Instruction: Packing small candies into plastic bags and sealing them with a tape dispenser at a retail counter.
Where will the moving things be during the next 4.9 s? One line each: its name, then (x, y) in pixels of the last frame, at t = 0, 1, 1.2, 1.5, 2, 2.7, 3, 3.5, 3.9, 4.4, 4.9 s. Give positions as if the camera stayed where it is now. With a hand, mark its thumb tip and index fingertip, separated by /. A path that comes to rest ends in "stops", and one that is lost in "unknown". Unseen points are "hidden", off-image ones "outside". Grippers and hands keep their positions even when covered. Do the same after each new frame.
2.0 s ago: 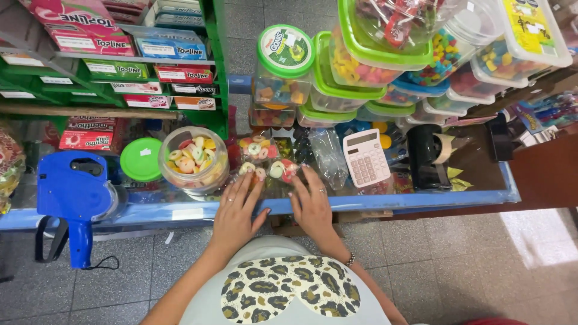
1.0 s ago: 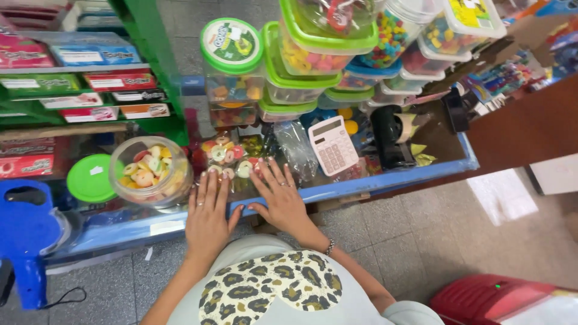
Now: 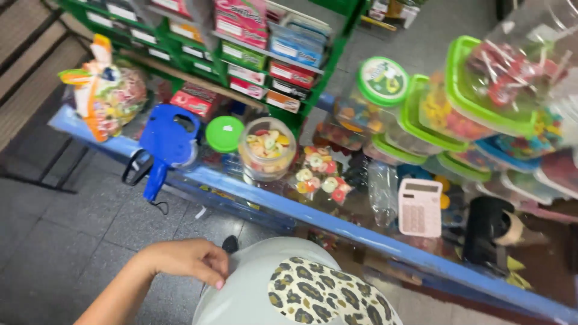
blue price label gun: (168, 143) (189, 174) (229, 176) (278, 170) (312, 162) (407, 277) (400, 273) (380, 240) (351, 228) (410, 251) (423, 258)
small bag of ring gummies: (307, 181) (307, 181) (307, 181) (309, 182) (311, 182) (314, 182) (311, 203) (335, 194) (326, 192) (307, 213) (297, 203)
left hand: (223, 283)/(216, 279) (184, 216)/(188, 211) (227, 222)/(240, 221) (258, 216)/(261, 214) (307, 214)/(308, 200) (301, 176)/(305, 167) (309, 198)/(303, 193) (325, 182)/(327, 180) (319, 181)/(332, 173) (307, 219)/(313, 206) (303, 209)/(309, 192)
right hand: (375, 317)/outside (306, 233)/(296, 222) (280, 221)/(281, 178) (308, 179)/(301, 180) (294, 215)/(307, 194) (392, 279)/(375, 264) (427, 271)/(363, 264) (338, 249)/(339, 251) (324, 248)/(347, 238) (382, 274)/(388, 264) (390, 269)/(389, 270)

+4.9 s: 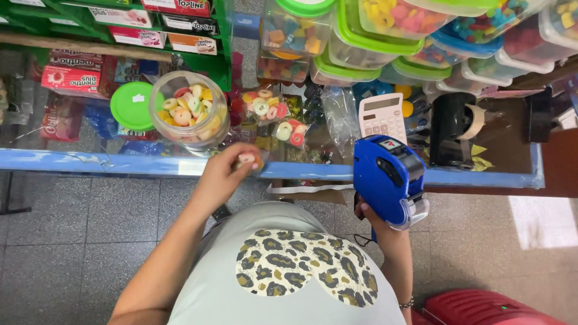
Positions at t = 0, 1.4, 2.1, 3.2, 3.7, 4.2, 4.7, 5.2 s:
blue price label gun: (389, 181) (344, 183) (355, 191) (378, 182) (354, 183) (356, 195) (366, 201) (347, 185)
small bag of ring gummies: (248, 161) (248, 142) stops
small bag of red and white gummies: (291, 133) (315, 128) (306, 125) stops
small bag of mixed gummies: (269, 108) (269, 108) (279, 115) (306, 152) (309, 139) (303, 140) (297, 138) (297, 138)
small clear bag of candy rings: (256, 97) (256, 97) (256, 97) (256, 97) (256, 97) (256, 97) (271, 102) (288, 107)
left hand: (256, 165)/(259, 145) (313, 121)/(322, 119) (265, 112)/(274, 107) (307, 161)/(302, 152) (311, 124)/(315, 121) (304, 135)/(311, 124) (255, 103)/(265, 91) (294, 101)/(292, 96)
right hand: (360, 200)/(359, 201) (333, 216)/(340, 209) (344, 224)/(354, 202) (347, 203)/(334, 196) (321, 205)/(327, 195) (349, 226)/(355, 214) (356, 230)/(368, 209) (331, 214)/(342, 198)

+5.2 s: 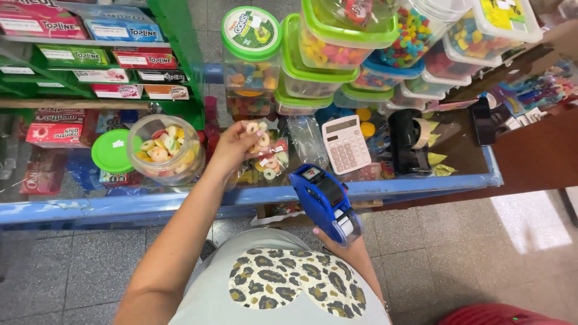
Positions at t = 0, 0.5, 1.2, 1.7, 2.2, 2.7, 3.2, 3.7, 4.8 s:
blue price label gun: (323, 203) (306, 189) (303, 212) (134, 213) (35, 188) (26, 190) (26, 190) (26, 190) hidden
small bag of ring gummies: (224, 174) (224, 174) (224, 174) (224, 174) (224, 174) (224, 174) (223, 171) (254, 185) hidden
small bag of red and white gummies: (279, 151) (279, 151) (279, 151) (279, 151) (279, 151) (279, 151) (279, 151) (279, 151) (344, 221)
small bag of mixed gummies: (269, 166) (269, 166) (269, 166) (269, 166) (269, 166) (269, 166) (270, 178) (284, 186) hidden
small clear bag of candy rings: (258, 138) (272, 146) (258, 146) (250, 146) stops
left hand: (261, 132)/(259, 128) (266, 140)/(276, 135) (259, 161)/(243, 128) (161, 250)/(58, 222) (67, 217)/outside (115, 230)/(116, 217) (222, 179)/(229, 167) (259, 203)/(257, 170) (347, 227)/(337, 213)
right hand: (310, 232)/(319, 216) (291, 214)/(304, 199) (283, 241)/(282, 224) (164, 254)/(158, 247) (114, 241)/(104, 241) (262, 179)/(267, 173) (258, 188)/(275, 183) (274, 194)/(285, 183) (360, 215)/(348, 213)

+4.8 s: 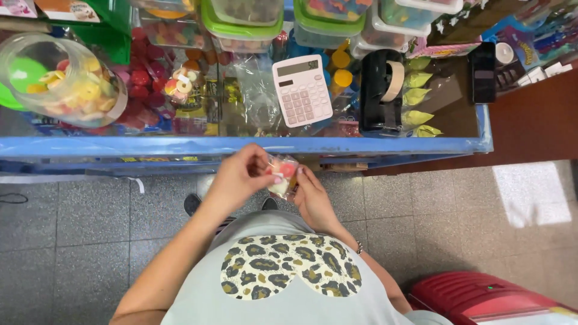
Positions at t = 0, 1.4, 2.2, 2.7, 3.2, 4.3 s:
small bag of red and white gummies: (283, 174) (295, 198) (283, 175) hidden hidden hidden
small clear bag of candy rings: (182, 84) (280, 201) hidden hidden hidden hidden
left hand: (274, 179)/(265, 163) (279, 212)/(272, 200) (268, 204)/(268, 197) (248, 179)/(243, 178) (244, 176)/(242, 175) (64, 141)/(69, 130)
right hand: (299, 169)/(288, 165) (298, 189)/(293, 188) (279, 181)/(281, 166) (270, 159)/(277, 157) (278, 166)/(285, 158) (267, 192)/(267, 189)

